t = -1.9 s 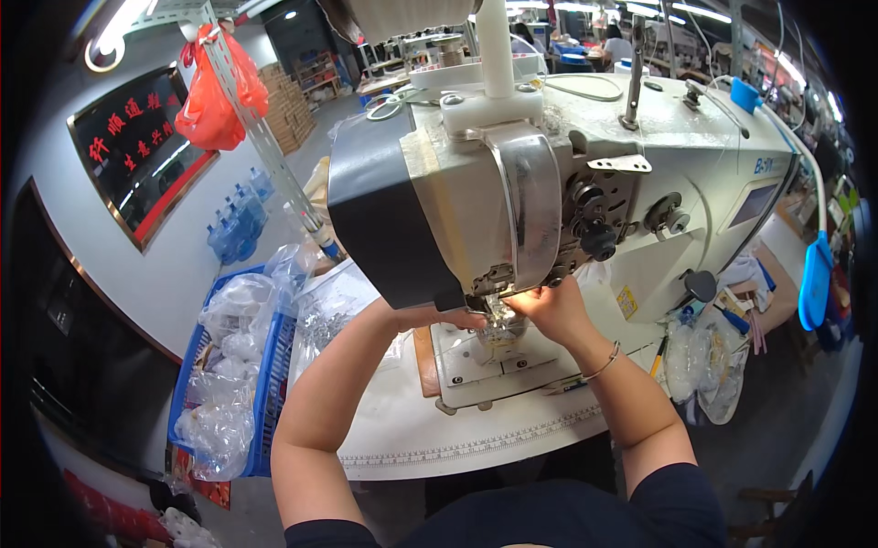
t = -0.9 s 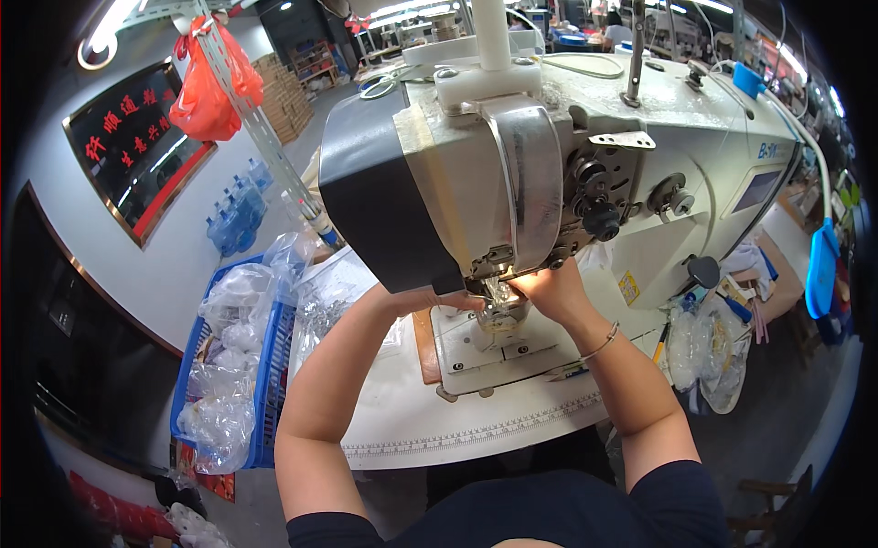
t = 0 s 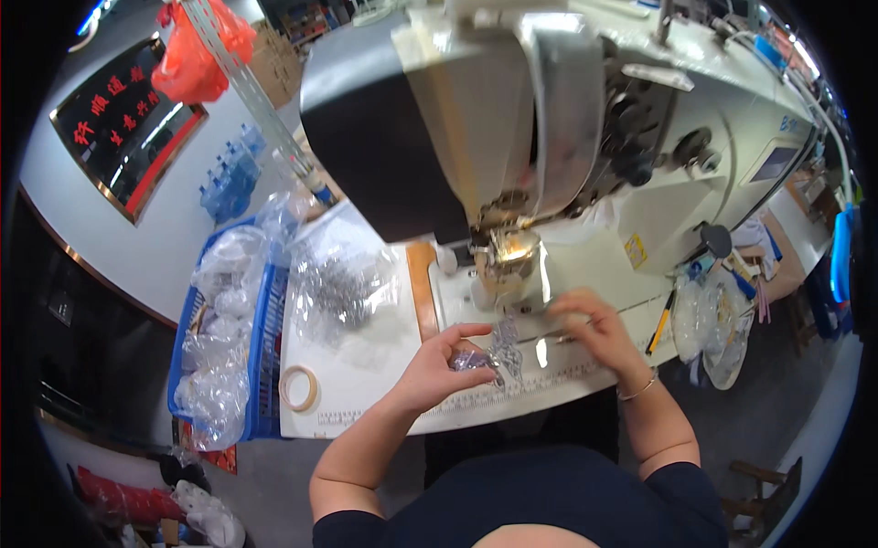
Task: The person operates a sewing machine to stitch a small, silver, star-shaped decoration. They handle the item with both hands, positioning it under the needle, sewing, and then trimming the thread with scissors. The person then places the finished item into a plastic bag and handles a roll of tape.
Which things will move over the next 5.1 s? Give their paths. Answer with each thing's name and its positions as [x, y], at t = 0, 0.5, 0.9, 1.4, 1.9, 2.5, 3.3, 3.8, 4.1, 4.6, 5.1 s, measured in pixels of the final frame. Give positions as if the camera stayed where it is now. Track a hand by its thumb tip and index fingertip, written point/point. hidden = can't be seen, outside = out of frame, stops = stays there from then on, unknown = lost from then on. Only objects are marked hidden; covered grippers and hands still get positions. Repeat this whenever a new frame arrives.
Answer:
silver butterfly decoration on clear plastic strap: [497, 355] [481, 376] [480, 384] [486, 409] [480, 415] [473, 382] [485, 382] [486, 386] [479, 376] [452, 375] [457, 384]
green and blue thread snips: [560, 333] [566, 349] [509, 379] [527, 325] [475, 333] [482, 409] hidden hidden [535, 366] [531, 379] [494, 393]
left hand: [494, 378]/[485, 329] [487, 398]/[474, 366] [490, 408]/[477, 373] [454, 418]/[506, 390] [501, 439]/[503, 379] [462, 391]/[473, 366] [472, 389]/[472, 371] [478, 390]/[480, 378] [473, 391]/[475, 372] [438, 383]/[442, 365] [446, 390]/[450, 373]
right hand: [561, 331]/[556, 313] [566, 349]/[562, 331] [514, 383]/[518, 363] [500, 345]/[496, 310] [452, 331]/[457, 316] [495, 388]/[479, 378] [511, 384]/[507, 368] [506, 383]/[499, 372] [515, 368]/[514, 352] [510, 381]/[509, 364] [498, 392]/[476, 382]

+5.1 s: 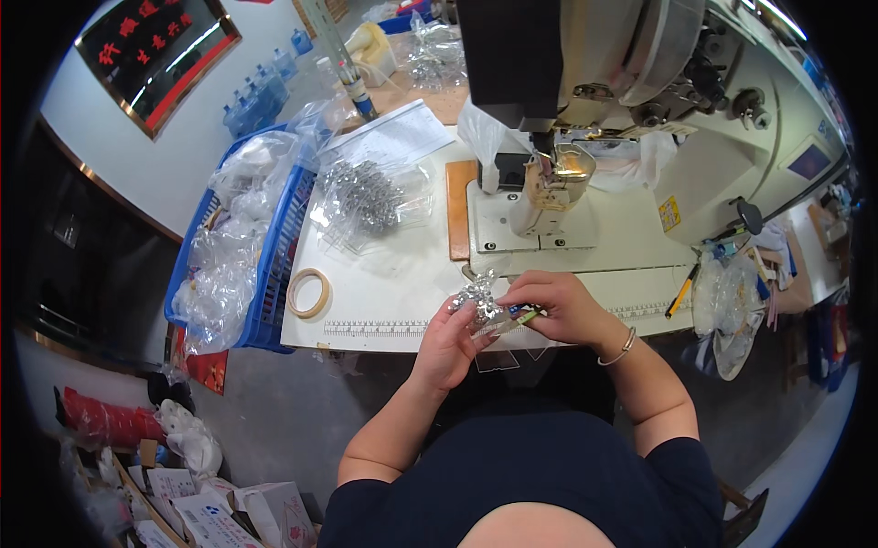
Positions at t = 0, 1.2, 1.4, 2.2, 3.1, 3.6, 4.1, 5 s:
silver butterfly decoration on clear plastic strap: [481, 304] [477, 269] [491, 277] [469, 306] [460, 294] [460, 299] [459, 297] [437, 314]
green and blue thread snips: [523, 315] [625, 272] stops
left hand: [470, 308]/[475, 292] [462, 278]/[468, 249] [482, 291]/[467, 255] [447, 318]/[429, 286] [412, 307]/[429, 274] [423, 314]/[425, 280] [427, 307]/[426, 281] [426, 284]/[435, 281]
right hand: [524, 317]/[505, 301] [547, 315]/[555, 300] [535, 293]/[516, 266] [505, 294]/[500, 286] [493, 277]/[491, 274] [491, 285]/[490, 278] [491, 285]/[490, 276] [456, 336]/[453, 333]

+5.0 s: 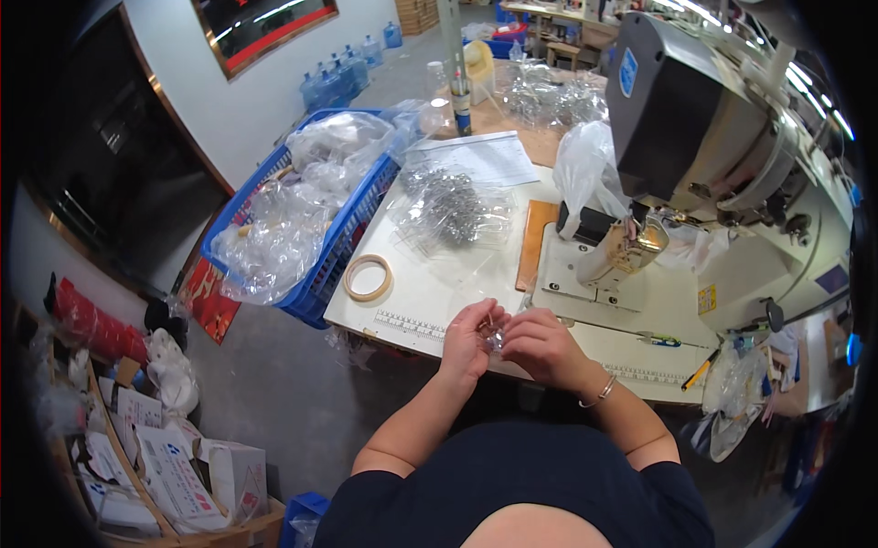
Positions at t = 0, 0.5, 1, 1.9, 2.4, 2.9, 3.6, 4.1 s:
silver butterfly decoration on clear plastic strap: [494, 333] [519, 325] [516, 334] [516, 329] [513, 322] [481, 295] [489, 302] [492, 304]
left hand: [488, 303]/[496, 303] [507, 333]/[503, 296] [518, 342]/[509, 307] [489, 319]/[503, 313] [506, 329]/[507, 306] [468, 307]/[456, 281] [473, 312]/[460, 287] [488, 320]/[465, 287]
right hand: [508, 357]/[509, 353] [552, 290]/[553, 262] [526, 333]/[529, 328] [529, 328]/[526, 303] [520, 322]/[522, 296] [566, 283]/[528, 302] [536, 310]/[518, 296] [534, 312]/[519, 296]

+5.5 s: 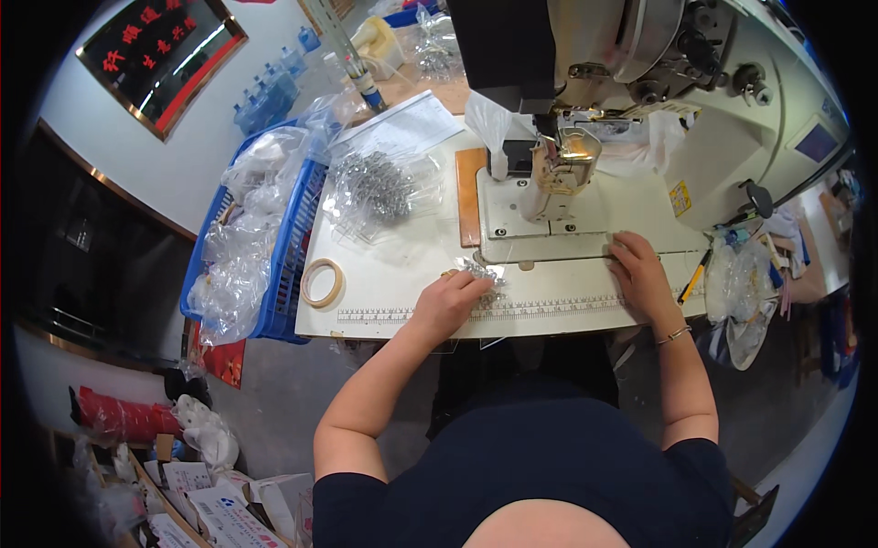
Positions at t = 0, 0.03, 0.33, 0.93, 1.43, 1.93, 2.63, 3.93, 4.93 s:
green and blue thread snips: [636, 258] [636, 258] [636, 258] [636, 258] [552, 268] hidden hidden hidden [618, 256]
left hand: [483, 294]/[487, 285] [481, 292]/[486, 283] [478, 284]/[480, 275] [478, 285]/[476, 276] [480, 285]/[477, 274] [481, 283]/[477, 275] [481, 281]/[477, 275] [477, 278]/[473, 273] [490, 287]/[485, 273]
right hand: [613, 268]/[610, 252] [613, 267]/[610, 252] [514, 301]/[505, 289] [576, 264]/[572, 249] [550, 285]/[545, 267] [501, 297]/[513, 292] [504, 292]/[515, 290] [494, 293]/[508, 287] [509, 290]/[513, 271]

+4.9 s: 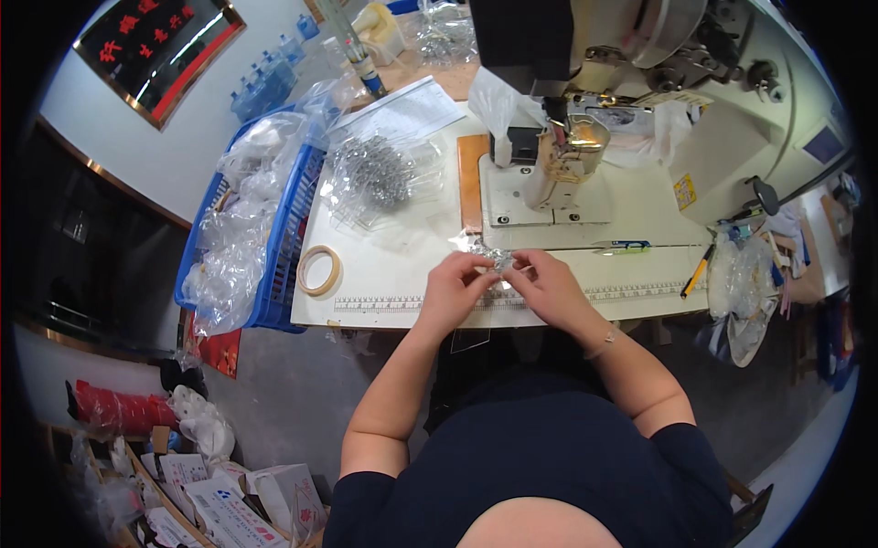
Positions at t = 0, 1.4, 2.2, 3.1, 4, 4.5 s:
right hand: [512, 279]/[516, 260] [514, 277]/[508, 268] [511, 272]/[507, 262] [511, 274]/[513, 268] [513, 270]/[508, 261] [538, 258]/[537, 244]

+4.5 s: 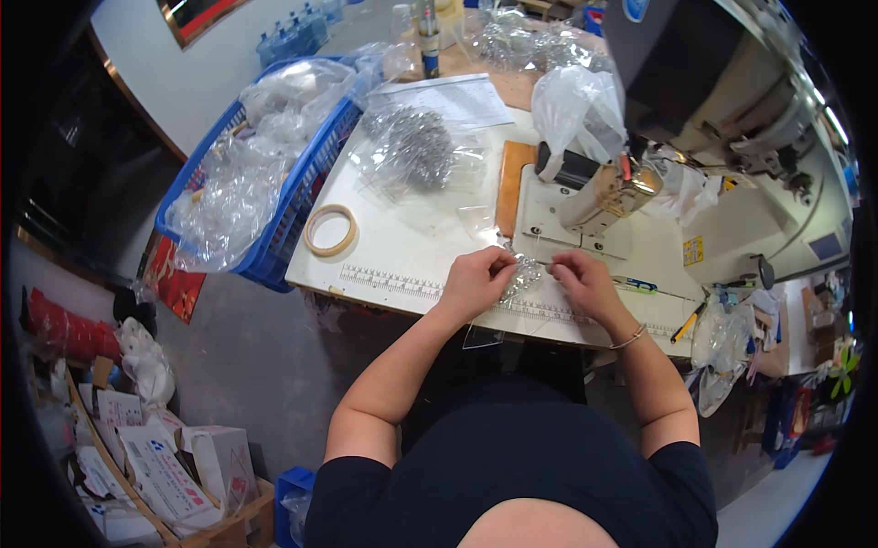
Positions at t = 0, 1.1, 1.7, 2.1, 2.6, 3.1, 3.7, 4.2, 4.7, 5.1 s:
silver butterfly decoration on clear plastic strap: [521, 277] [489, 265] [492, 271] [488, 274] [486, 267] [514, 227] [497, 260] [491, 275] stops
left hand: [511, 267]/[510, 261] [473, 263]/[474, 245] [475, 269]/[474, 254] [472, 273]/[468, 254] [466, 256]/[470, 246] [445, 306]/[432, 278] [488, 272]/[477, 234] [464, 283]/[474, 245] [483, 296]/[472, 249] [482, 297]/[469, 248]
right hand: [554, 274]/[556, 260] [501, 288]/[507, 274] [511, 277]/[518, 274] [499, 290]/[508, 285] [509, 293]/[510, 287] [543, 242]/[539, 220] [568, 248]/[539, 248] [531, 259]/[513, 250] [539, 271]/[520, 258] [537, 270]/[519, 257]

